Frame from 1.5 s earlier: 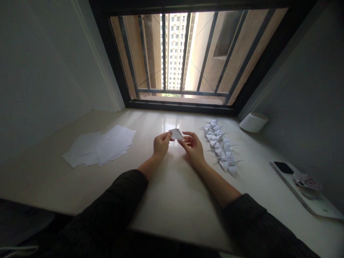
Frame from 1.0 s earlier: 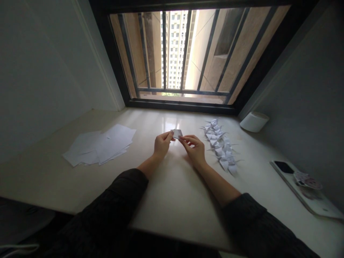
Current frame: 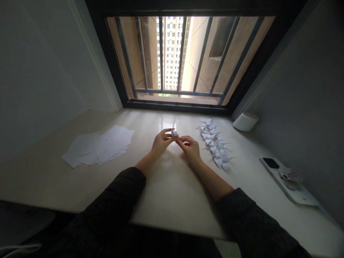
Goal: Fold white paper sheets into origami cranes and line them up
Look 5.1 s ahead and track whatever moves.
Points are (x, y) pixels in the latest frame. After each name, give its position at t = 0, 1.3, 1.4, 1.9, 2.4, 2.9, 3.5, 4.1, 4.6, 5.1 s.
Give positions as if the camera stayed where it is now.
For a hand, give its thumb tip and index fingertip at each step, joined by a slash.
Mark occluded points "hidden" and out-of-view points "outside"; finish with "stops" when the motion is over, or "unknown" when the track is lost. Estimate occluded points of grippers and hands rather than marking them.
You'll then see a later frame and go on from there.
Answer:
partly folded white paper crane: (175, 134) (180, 142) (180, 142) (171, 140) (172, 140) (170, 138) (170, 141) (173, 139) (171, 138) (175, 138)
left hand: (178, 138)/(175, 130) (183, 144)/(182, 140) (183, 145)/(182, 140) (174, 144)/(175, 140) (174, 144)/(174, 140) (173, 142)/(174, 139) (174, 141)/(174, 142) (174, 139)/(174, 133) (173, 136)/(172, 129) (175, 140)/(175, 131)
right hand: (177, 139)/(177, 141) (182, 142)/(178, 136) (182, 142)/(178, 137) (179, 141)/(178, 139) (181, 139)/(184, 140) (176, 144)/(177, 137) (178, 142)/(176, 139) (179, 141)/(177, 138) (178, 141)/(179, 134) (177, 141)/(179, 134)

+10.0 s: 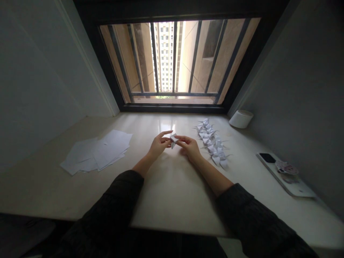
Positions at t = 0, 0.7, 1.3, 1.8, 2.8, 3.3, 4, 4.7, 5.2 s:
left hand: (174, 140)/(173, 133) (173, 138)/(173, 138) (174, 139)/(173, 139) (176, 140)/(174, 135) (174, 138)/(173, 139) (171, 135)/(171, 136) (169, 133)/(171, 134) (174, 136)/(175, 138) (172, 134)/(176, 138)
right hand: (176, 141)/(175, 137) (177, 141)/(177, 139) (179, 138)/(178, 137) (179, 139)/(179, 135) (175, 140)/(175, 145) (174, 141)/(173, 145) (176, 140)/(174, 144) (174, 141)/(173, 146) (173, 143)/(175, 150)

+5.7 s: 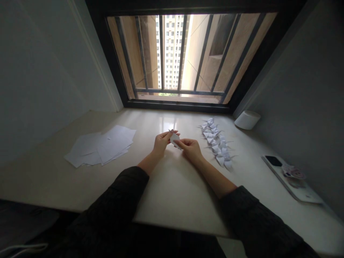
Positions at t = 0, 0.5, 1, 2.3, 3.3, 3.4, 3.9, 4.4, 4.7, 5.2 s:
left hand: (173, 130)/(177, 132) (171, 128)/(173, 131) (167, 127)/(169, 130) (174, 131)/(177, 135) (172, 131)/(175, 132) (174, 133)/(176, 133) (174, 133)/(176, 135) stops
right hand: (176, 141)/(175, 145) (175, 143)/(174, 146) (175, 143)/(176, 147) (178, 140)/(176, 143) (177, 140)/(175, 142) (180, 138)/(178, 139) (177, 142)/(175, 135) (180, 138)/(180, 136) (182, 136)/(180, 138) (178, 142)/(179, 135)

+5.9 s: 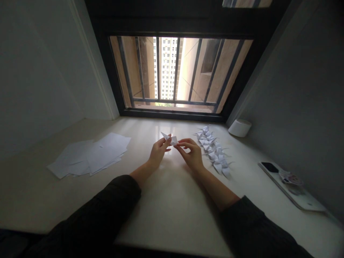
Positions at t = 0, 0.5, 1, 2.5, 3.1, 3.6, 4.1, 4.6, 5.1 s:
left hand: (171, 138)/(171, 135) (174, 145)/(173, 135) (173, 147)/(174, 139) (172, 152)/(173, 148) (172, 148)/(173, 146) (173, 149)/(174, 149) (172, 146)/(170, 135) (174, 151)/(173, 140) (174, 149)/(173, 139)

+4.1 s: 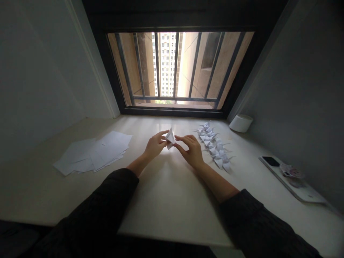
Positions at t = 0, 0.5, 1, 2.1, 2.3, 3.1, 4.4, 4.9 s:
left hand: (172, 142)/(170, 131) (174, 147)/(173, 136) (175, 145)/(173, 136) (175, 144)/(174, 137) (175, 145)/(175, 137) (176, 147)/(177, 136) (177, 145)/(171, 131) (176, 143)/(176, 141)
right hand: (176, 144)/(175, 136) (175, 144)/(175, 138) (175, 145)/(175, 140) (177, 144)/(176, 142) (177, 143)/(176, 143) (178, 142)/(179, 142) (178, 141)/(178, 142) (178, 142)/(180, 136)

